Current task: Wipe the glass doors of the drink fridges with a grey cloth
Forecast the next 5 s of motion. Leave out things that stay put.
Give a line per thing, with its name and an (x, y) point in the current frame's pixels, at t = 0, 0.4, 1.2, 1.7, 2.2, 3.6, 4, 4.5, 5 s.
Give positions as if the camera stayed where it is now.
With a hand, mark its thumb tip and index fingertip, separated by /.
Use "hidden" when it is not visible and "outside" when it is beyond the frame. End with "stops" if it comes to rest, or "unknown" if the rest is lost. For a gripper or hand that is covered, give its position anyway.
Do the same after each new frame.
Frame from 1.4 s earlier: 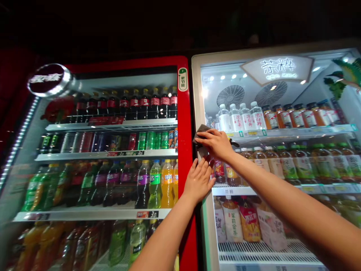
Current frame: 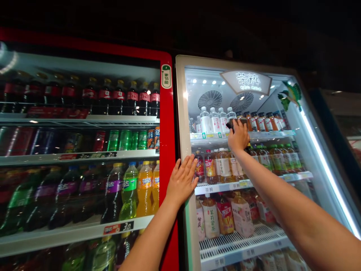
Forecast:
grey cloth: (236, 123) (187, 127) (196, 187) (202, 239) (210, 225) (231, 217) (260, 230) hidden hidden
silver-framed glass fridge door: (262, 188) (262, 188) (262, 188) (262, 188) (262, 188) (315, 238) outside hidden hidden
left hand: (197, 177)/(198, 160) (194, 183)/(192, 163) (184, 229)/(182, 202) (183, 269)/(184, 235) (192, 243)/(192, 213) (196, 216)/(190, 227) (226, 259)/outside unknown
right hand: (230, 129)/(231, 119) (188, 137)/(178, 129) (197, 204)/(184, 195) (206, 264)/(188, 256) (215, 247)/(197, 243) (240, 246)/(221, 218) (275, 266)/(252, 222) unknown

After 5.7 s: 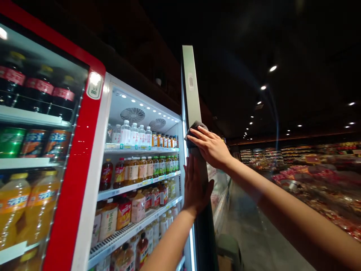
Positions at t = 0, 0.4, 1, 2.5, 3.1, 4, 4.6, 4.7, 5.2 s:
grey cloth: (196, 134) (206, 116) (217, 81) (214, 81) (214, 80) (217, 85) (231, 145) (232, 149) (223, 108)
silver-framed glass fridge door: (202, 196) (208, 188) (209, 176) (211, 177) (210, 174) (211, 187) (212, 195) (212, 196) (210, 190)
left hand: (210, 179)/(195, 158) (222, 178)/(209, 158) (234, 176)/(229, 158) (238, 179)/(230, 158) (237, 177)/(230, 158) (230, 180)/(220, 165) (243, 189)/(227, 171) (243, 191)/(227, 172) (240, 192)/(230, 176)
right hand: (199, 144)/(187, 135) (204, 127)/(196, 116) (213, 91)/(211, 78) (211, 87)/(206, 86) (211, 85)/(207, 78) (211, 94)/(210, 82) (229, 156)/(222, 144) (229, 161)/(221, 149) (220, 118)/(214, 110)

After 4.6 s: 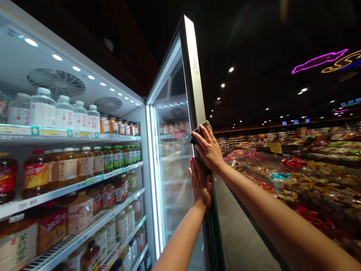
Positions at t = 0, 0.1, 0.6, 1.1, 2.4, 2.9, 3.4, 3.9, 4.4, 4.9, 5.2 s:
grey cloth: (200, 133) (201, 137) (193, 94) (202, 111) (220, 127) (219, 118) (223, 121) (227, 124) (223, 122) (206, 117) (209, 111)
silver-framed glass fridge door: (178, 184) (177, 185) (174, 179) (182, 181) (191, 175) (180, 163) (174, 162) (177, 157) (175, 152) stops
left hand: (208, 174)/(195, 158) (208, 175)/(195, 160) (205, 177)/(198, 163) (212, 173)/(206, 160) (224, 195)/(224, 181) (205, 173)/(205, 162) (197, 160)/(195, 151) (202, 148)/(201, 140) (201, 148)/(198, 141) (198, 145)/(196, 139) (198, 145)/(196, 139)
right hand: (197, 144)/(191, 132) (197, 149)/(190, 137) (190, 104)/(184, 95) (200, 121)/(193, 110) (219, 137)/(212, 125) (219, 127)/(211, 117) (224, 129)/(218, 119) (229, 130)/(223, 122) (222, 127)/(218, 124) (207, 120)/(204, 115) (207, 115)/(208, 107)

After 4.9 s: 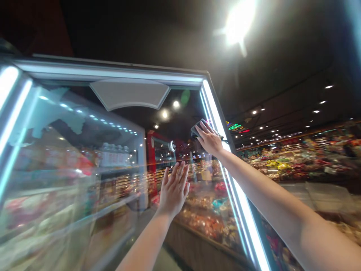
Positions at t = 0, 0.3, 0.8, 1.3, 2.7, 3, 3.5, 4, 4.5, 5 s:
grey cloth: (201, 129) (203, 122) (202, 124) (192, 127) (165, 134) (141, 150) (119, 144) (116, 146) (107, 140) (99, 144)
silver-framed glass fridge door: (124, 215) (123, 213) (124, 218) (126, 234) (114, 247) (109, 256) (113, 251) (124, 249) (109, 246) (100, 260)
left hand: (187, 182)/(189, 166) (187, 183)/(189, 167) (189, 184)/(189, 167) (189, 186)/(189, 167) (125, 197)/(122, 179) (126, 199)/(123, 180) (130, 200)/(126, 180) (126, 203)/(127, 184) (71, 223)/(74, 201) (73, 224)/(75, 204)
right hand: (201, 135)/(196, 126) (199, 127)/(200, 117) (198, 131)/(199, 120) (190, 133)/(186, 126) (164, 141)/(157, 135) (146, 157)/(135, 152) (118, 155)/(112, 146) (113, 159)/(109, 147) (100, 151)/(100, 138) (91, 156)/(89, 142)

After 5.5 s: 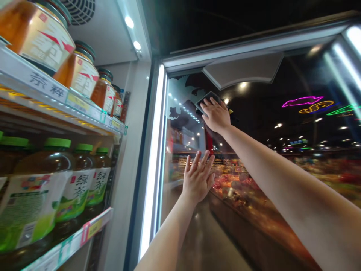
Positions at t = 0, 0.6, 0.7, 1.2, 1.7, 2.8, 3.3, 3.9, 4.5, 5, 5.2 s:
grey cloth: (209, 105) (186, 115) (185, 125) (175, 123) (171, 115) (156, 113) (171, 114) (169, 129) (166, 142) (176, 131) (191, 132)
silver-framed glass fridge door: (251, 207) (247, 202) (245, 203) (241, 205) (235, 201) hidden (231, 201) (239, 206) (246, 207) (256, 210) (260, 213)
right hand: (205, 116)/(200, 106) (184, 123)/(179, 116) (188, 128)/(181, 127) (175, 130)/(166, 127) (166, 123)/(159, 115) (157, 121)/(144, 117) (167, 124)/(160, 116) (164, 137)/(157, 136) (165, 146)/(160, 149) (175, 144)/(165, 136) (183, 145)/(176, 136)

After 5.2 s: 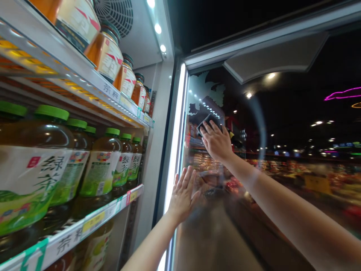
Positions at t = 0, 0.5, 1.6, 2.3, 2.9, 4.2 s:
grey cloth: (209, 126) (222, 135) (251, 121) (303, 119) (334, 126) outside
silver-framed glass fridge door: (274, 207) (283, 215) (281, 204) (296, 195) (293, 194) (289, 174)
left hand: (197, 191)/(195, 171) (206, 184)/(203, 164) (239, 146)/(235, 128) (284, 137)/(280, 115) (317, 148)/(312, 123) outside
right hand: (201, 138)/(195, 129) (219, 144)/(210, 136) (250, 134)/(239, 125) (298, 129)/(291, 120) (329, 142)/(316, 126) outside

